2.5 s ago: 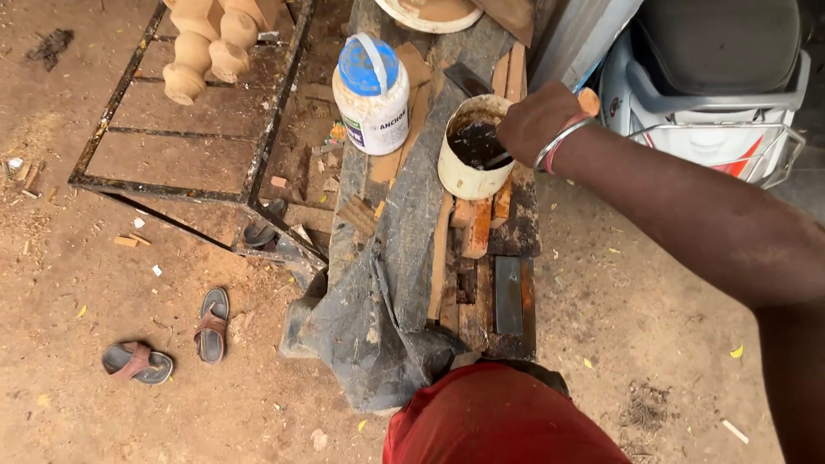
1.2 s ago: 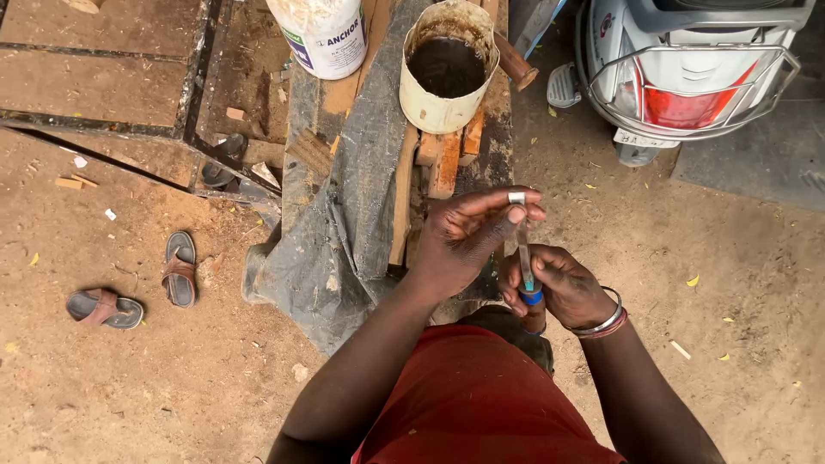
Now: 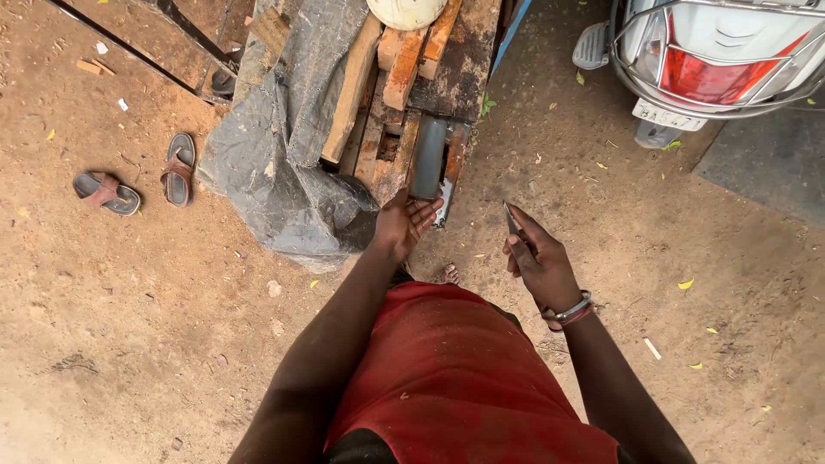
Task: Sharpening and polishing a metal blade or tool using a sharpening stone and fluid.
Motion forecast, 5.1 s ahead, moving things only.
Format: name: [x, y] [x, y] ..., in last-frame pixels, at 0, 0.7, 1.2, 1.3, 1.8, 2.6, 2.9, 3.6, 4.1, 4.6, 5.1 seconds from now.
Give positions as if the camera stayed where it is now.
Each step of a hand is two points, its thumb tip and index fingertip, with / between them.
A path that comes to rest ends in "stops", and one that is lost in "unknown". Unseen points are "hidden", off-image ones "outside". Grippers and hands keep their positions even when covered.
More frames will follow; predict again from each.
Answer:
chisel with wooden handle and blue collar: [531, 258] [493, 177] [491, 197] [492, 203] [489, 198] [488, 200] [501, 153] [504, 156] [500, 185] [498, 211] [502, 176]
left hand: [411, 186]/[427, 189] [420, 209]/[406, 167] [424, 212]/[416, 154] [423, 215]/[418, 157] [420, 235]/[417, 171] [416, 208]/[401, 157] [418, 198]/[411, 157] [419, 204]/[415, 161] [423, 196]/[414, 156] [422, 194]/[414, 153] [426, 200]/[417, 156]
right hand: [510, 238]/[511, 207] [440, 168]/[423, 161] [449, 181]/[432, 168] [449, 186]/[432, 173] [438, 185]/[428, 179] [434, 172]/[427, 160] [444, 148]/[440, 143] [446, 157]/[439, 145] [446, 173]/[445, 167] [435, 185]/[431, 174] [439, 168]/[434, 157]

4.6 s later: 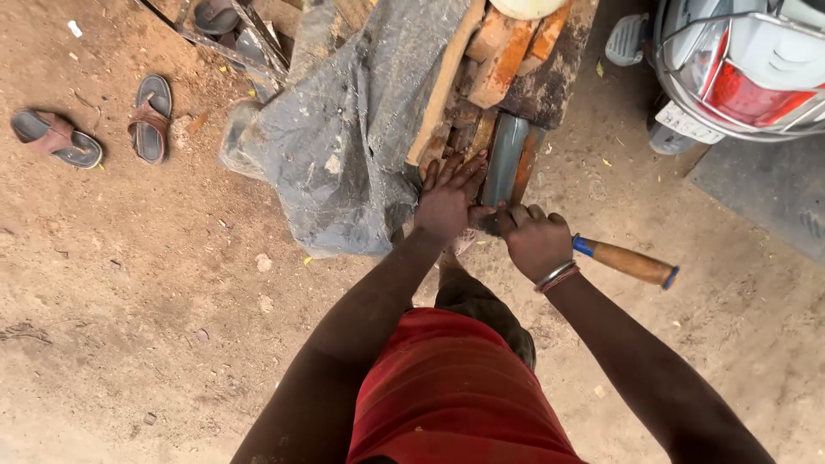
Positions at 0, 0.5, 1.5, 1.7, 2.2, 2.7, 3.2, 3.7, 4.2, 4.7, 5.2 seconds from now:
chisel with wooden handle and blue collar: [584, 246] [590, 209] [584, 242] [592, 201] [588, 189] [583, 256] [581, 248] [595, 379] [552, 375] [578, 329] [557, 299]
left hand: [492, 215]/[482, 167] [493, 221]/[484, 170] [496, 215]/[486, 170] [495, 222]/[486, 175] [493, 218]/[486, 170] [491, 215]/[484, 169] [501, 225]/[495, 177] [547, 337]/[559, 321] [525, 312]/[540, 307] [506, 274]/[517, 265] [492, 241]/[491, 239]
right hand: [510, 208]/[504, 195] [515, 190]/[508, 175] [515, 205]/[510, 190] [515, 182]/[511, 171] [517, 177]/[510, 165] [511, 205]/[505, 192] [529, 196]/[532, 187] [573, 331]/[561, 306] [539, 316]/[513, 333] [525, 293]/[524, 277] [516, 267]/[520, 268]

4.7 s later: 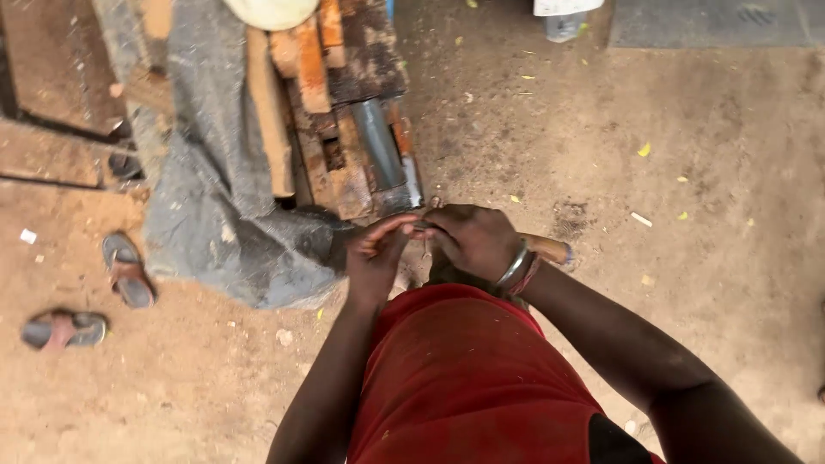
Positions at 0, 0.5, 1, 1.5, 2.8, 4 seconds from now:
chisel with wooden handle and blue collar: [496, 240] [484, 224] [490, 208] [471, 117] [452, 104] [462, 124]
left hand: [411, 229]/[415, 216] [403, 208]/[403, 206] [409, 203]/[413, 201] [423, 178]/[399, 146] [428, 179]/[400, 140] [429, 195]/[403, 175]
right hand: [427, 236]/[423, 223] [430, 218]/[439, 217] [432, 207]/[432, 202] [419, 134]/[418, 131] [413, 133]/[428, 130] [420, 143]/[424, 138]

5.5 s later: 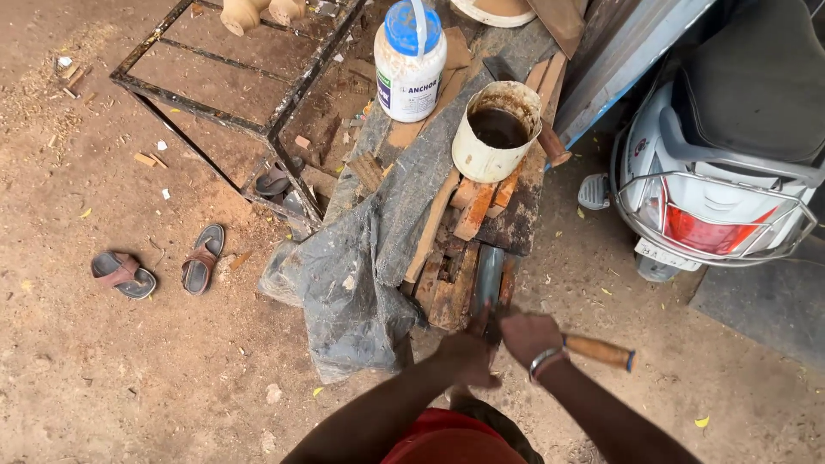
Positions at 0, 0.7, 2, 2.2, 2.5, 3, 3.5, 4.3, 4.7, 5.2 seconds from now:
chisel with wooden handle and blue collar: [556, 339] [551, 341] [558, 337] [558, 296] [558, 308] [556, 293] [556, 327] [558, 309] [556, 312] [559, 333]
left hand: [498, 355]/[492, 316] [493, 375]/[487, 328] [501, 376]/[495, 320] [503, 339]/[485, 303] [502, 355]/[488, 294] [497, 341]/[482, 304] [492, 365]/[477, 332] [492, 337]/[478, 307] [490, 341]/[479, 305] [489, 360]/[490, 318]
right hand: [511, 323]/[511, 315] [504, 323]/[511, 324] [512, 319]/[518, 318] [511, 294]/[519, 296] [510, 303]/[520, 307] [514, 295]/[520, 295] [512, 317]/[519, 314] [510, 295]/[517, 293] [510, 300]/[522, 301] [514, 315]/[520, 314]

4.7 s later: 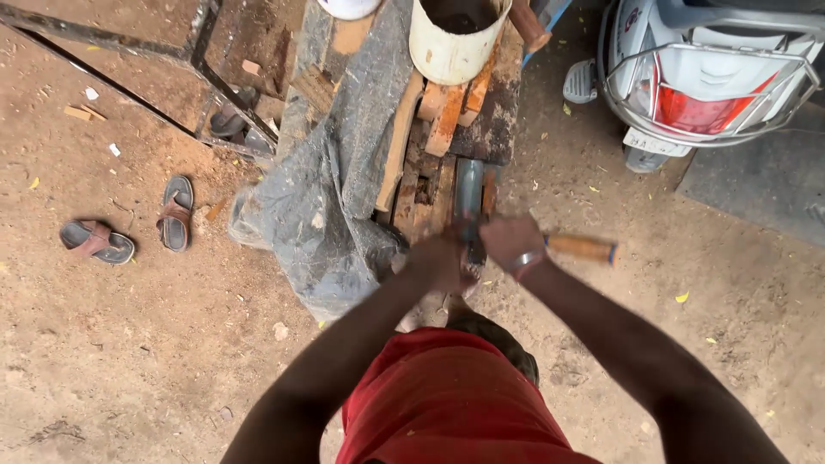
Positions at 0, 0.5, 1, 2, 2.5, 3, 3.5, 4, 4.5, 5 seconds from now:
chisel with wooden handle and blue collar: [539, 241] [542, 263] [545, 244] [542, 278] [553, 341] [557, 364] [557, 360] [543, 338] [527, 359] [478, 344]
left hand: [472, 279]/[459, 243] [472, 298]/[471, 254] [484, 288]/[471, 245] [484, 260]/[482, 221] [483, 306]/[492, 290] [479, 369]/[480, 331] [477, 369]/[471, 339] [478, 332]/[466, 314] [469, 330]/[473, 313] [423, 283]/[430, 280]
right hand: [491, 233]/[503, 233] [496, 248]/[503, 246] [499, 243]/[507, 242] [486, 253]/[497, 229] [494, 313]/[496, 283] [491, 329]/[512, 314] [498, 321]/[517, 315] [490, 295]/[508, 290] [478, 337]/[476, 320] [462, 337]/[459, 346]

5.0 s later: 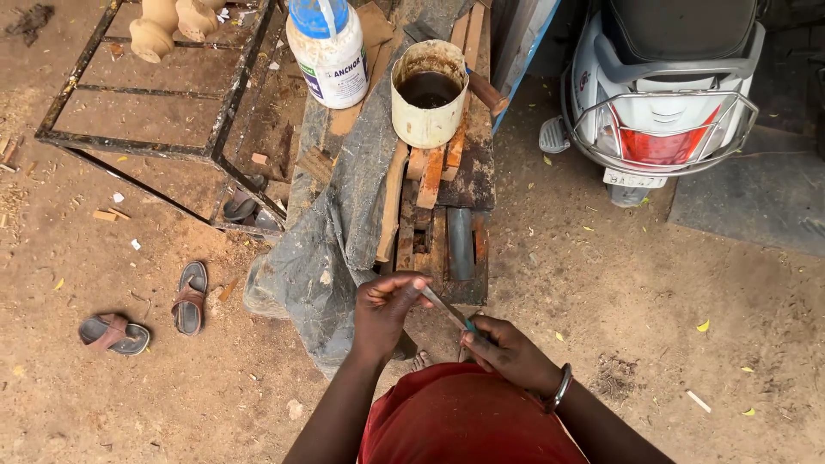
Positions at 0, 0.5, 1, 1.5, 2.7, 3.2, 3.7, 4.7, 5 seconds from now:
chisel with wooden handle and blue collar: [480, 338] [479, 322] [487, 311] [491, 284] [539, 234] [530, 229] [536, 225] [530, 208] [534, 215]
left hand: [420, 284]/[427, 281] [404, 258]/[411, 256] [512, 278]/[509, 261] [498, 251]/[489, 267] [520, 251]/[515, 235] [477, 282]/[465, 239] [485, 277]/[467, 234] [481, 255]/[466, 206] [486, 264]/[468, 217]
right hand: [465, 336]/[464, 348] [469, 325]/[461, 323] [486, 301]/[477, 298] [509, 290]/[496, 273] [517, 242]/[509, 224] [517, 236]/[495, 233] [506, 230]/[495, 226] [500, 220]/[498, 212] [501, 232]/[495, 220]

